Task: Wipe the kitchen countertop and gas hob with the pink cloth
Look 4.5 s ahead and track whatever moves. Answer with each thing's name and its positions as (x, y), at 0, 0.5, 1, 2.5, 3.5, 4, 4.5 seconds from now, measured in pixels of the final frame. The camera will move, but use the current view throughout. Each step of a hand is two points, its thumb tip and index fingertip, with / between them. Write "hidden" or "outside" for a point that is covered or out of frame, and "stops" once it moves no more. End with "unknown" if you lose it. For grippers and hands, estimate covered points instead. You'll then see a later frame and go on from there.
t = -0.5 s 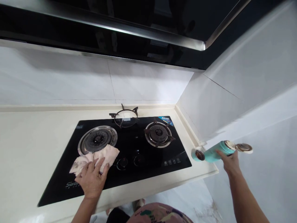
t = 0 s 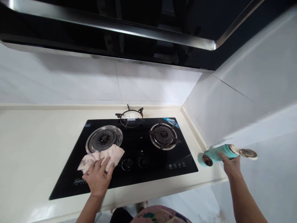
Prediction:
pink cloth: (102, 159) (102, 163) (112, 157) (154, 169) (177, 152) (186, 146) (187, 151)
left hand: (111, 163)/(108, 158) (111, 165)/(109, 161) (107, 155)/(111, 154) (83, 174)/(79, 172) stops
right hand: (218, 150)/(226, 147) (223, 161)/(234, 159) (168, 162)/(167, 152) (152, 176)/(151, 160) unknown

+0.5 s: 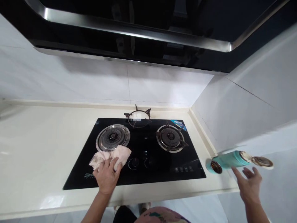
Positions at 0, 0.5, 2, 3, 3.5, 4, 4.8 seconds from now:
pink cloth: (110, 159) (121, 154) (160, 170) (184, 155) (193, 149) (195, 155) (187, 165)
left hand: (119, 162)/(117, 158) (116, 151)/(119, 151) (94, 167)/(90, 165) (94, 167)/(90, 165) (95, 166)/(90, 165) (95, 167)/(91, 165) (96, 169)/(94, 165)
right hand: (234, 169)/(247, 168) (176, 164)/(174, 154) (158, 176)/(157, 160) unknown

